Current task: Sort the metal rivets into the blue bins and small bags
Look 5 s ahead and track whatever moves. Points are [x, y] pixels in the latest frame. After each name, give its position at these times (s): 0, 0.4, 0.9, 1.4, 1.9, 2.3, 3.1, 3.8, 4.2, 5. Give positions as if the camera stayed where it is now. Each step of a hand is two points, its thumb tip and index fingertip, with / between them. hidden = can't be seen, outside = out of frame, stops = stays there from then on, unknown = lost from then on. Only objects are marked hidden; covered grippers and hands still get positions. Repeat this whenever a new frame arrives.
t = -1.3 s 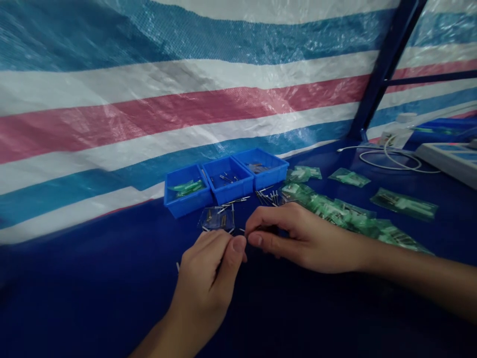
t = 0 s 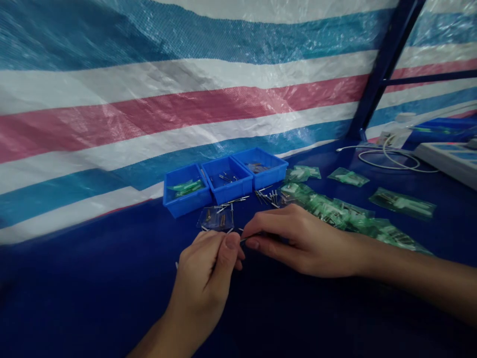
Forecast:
thin metal rivet: [244, 241] [245, 239] [237, 170] hidden hidden hidden hidden hidden hidden hidden
thin metal rivet: hidden hidden hidden hidden hidden hidden hidden hidden [228, 233] [236, 224]
left hand: [235, 233]/[242, 264] [236, 235]/[241, 267] [231, 230]/[234, 256] [222, 239]/[226, 263] [228, 240]/[239, 241] [230, 242]/[239, 245] [256, 257]/[244, 240] [244, 253]/[248, 238] [217, 233]/[229, 223] [225, 225]/[232, 238]
right hand: [249, 241]/[245, 254] [249, 239]/[244, 252] [246, 169]/[250, 180] [237, 201]/[232, 205] [241, 241]/[239, 243] [255, 234]/[238, 234] [241, 238]/[226, 229] [240, 239]/[234, 230] [230, 234]/[236, 233] [234, 224]/[232, 231]

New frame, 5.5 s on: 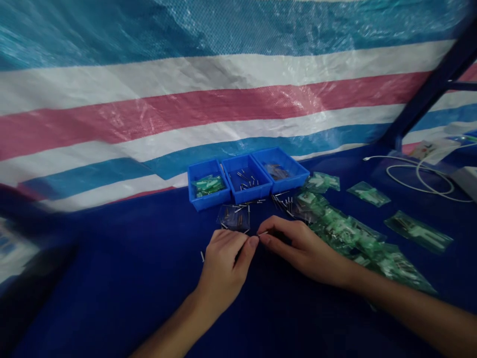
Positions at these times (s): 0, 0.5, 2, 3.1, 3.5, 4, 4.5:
thin metal rivet: [261, 234] [261, 234] [260, 239] [258, 239] [259, 203] hidden hidden
left hand: [254, 236]/[251, 260] [254, 237]/[252, 260] [257, 240]/[260, 253] [252, 236]/[250, 260] [238, 227]/[242, 243] [229, 228]/[235, 244] [230, 228]/[235, 246]
right hand: [260, 235]/[258, 244] [261, 235]/[257, 242] [263, 236]/[268, 254] [261, 244]/[259, 252] [264, 194]/[267, 202] [236, 234]/[229, 227] [232, 230]/[231, 229]

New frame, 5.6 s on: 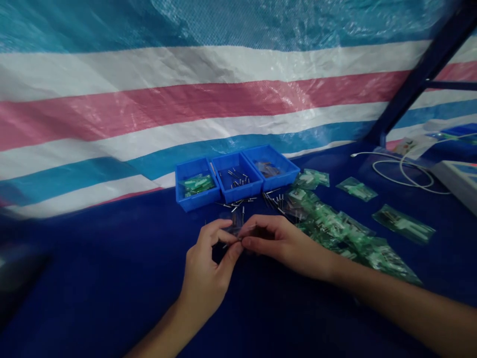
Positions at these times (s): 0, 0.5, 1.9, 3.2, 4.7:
left hand: [235, 242]/[230, 223] [240, 245]/[239, 217] [239, 247]/[245, 242] [235, 241]/[246, 234] [237, 234]/[240, 241]
right hand: [242, 245]/[241, 244] [243, 230]/[246, 233] [244, 235]/[249, 249] [239, 234]/[249, 254] [238, 239]/[248, 244]

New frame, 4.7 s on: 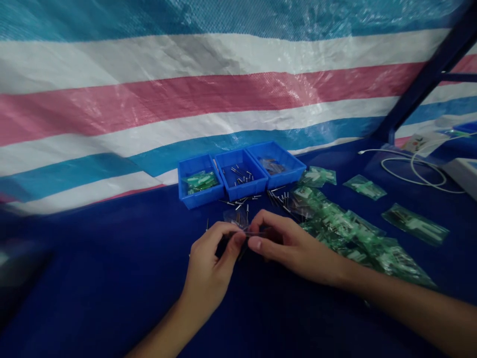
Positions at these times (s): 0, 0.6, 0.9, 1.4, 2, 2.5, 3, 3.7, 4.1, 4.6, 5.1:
small clear bag of metal parts: [247, 237] [245, 245] [245, 239] [245, 232] [247, 234] [248, 241] [241, 220] [299, 209] [298, 204] stops
small green bag of parts: hidden hidden hidden hidden hidden hidden hidden [316, 239] [319, 239] [303, 249] [248, 242]
left hand: [244, 233]/[246, 240] [237, 233]/[243, 243] [235, 231]/[242, 236] [235, 230]/[244, 234] [234, 235]/[240, 256] [232, 233]/[236, 256] [223, 223]/[232, 250] [221, 225]/[232, 251] [226, 227]/[235, 254] [241, 237]/[245, 237] [246, 239]/[252, 230]
right hand: [245, 238]/[254, 243] [244, 244]/[260, 258] [246, 241]/[262, 255] [246, 232]/[260, 247] [248, 238]/[255, 260] [253, 236]/[242, 218] [263, 220]/[247, 217] [306, 204]/[291, 202] [317, 239]/[297, 230] [298, 227]/[311, 226] [251, 230]/[238, 205]

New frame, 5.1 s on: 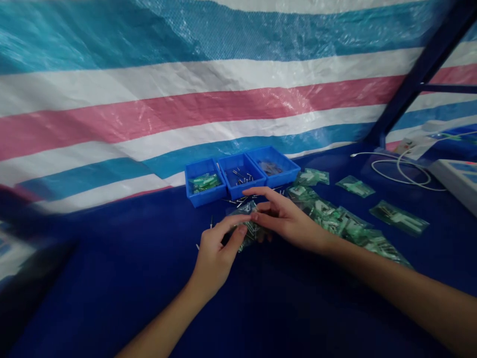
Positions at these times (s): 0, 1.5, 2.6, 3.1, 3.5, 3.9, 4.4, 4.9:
small green bag of parts: [247, 224] [253, 208] [249, 218] [246, 220] [245, 221] [249, 219] [250, 219] [253, 210]
left hand: [246, 224]/[251, 218] [244, 218]/[243, 230] [248, 224]/[244, 234] [247, 223]/[243, 233] [244, 225]/[241, 236] [246, 224]/[247, 231] [247, 224]/[247, 227] [242, 227]/[237, 197]
right hand: [250, 217]/[240, 198] [257, 214]/[274, 227] [256, 228]/[273, 238] [254, 229]/[268, 240] [251, 234]/[262, 242] [253, 232]/[262, 242] [255, 231]/[262, 241] [254, 219]/[256, 229]

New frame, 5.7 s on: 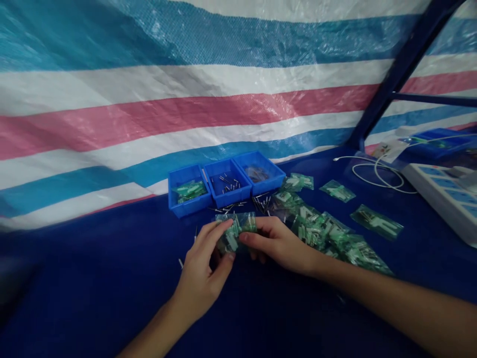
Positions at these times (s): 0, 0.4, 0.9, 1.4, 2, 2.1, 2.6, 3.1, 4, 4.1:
small green bag of parts: [236, 231] [235, 233] [236, 236] [235, 238] [231, 240] [231, 240] [184, 184] [188, 186] stops
left hand: [228, 251]/[235, 222] [227, 253]/[234, 224] [233, 255]/[236, 225] [235, 255]/[234, 227] [222, 244]/[223, 270] [214, 241]/[220, 271] [169, 182]/[170, 209] [189, 206]/[183, 207] [218, 243]/[223, 242] [219, 245]/[226, 244]
right hand: [237, 239]/[243, 248] [235, 240]/[237, 249] [236, 238]/[241, 250] [236, 238]/[237, 246] [232, 242]/[236, 259] [234, 242]/[246, 263] [242, 220]/[231, 233] [272, 200]/[262, 200] [245, 241]/[232, 233] [242, 244]/[226, 234]

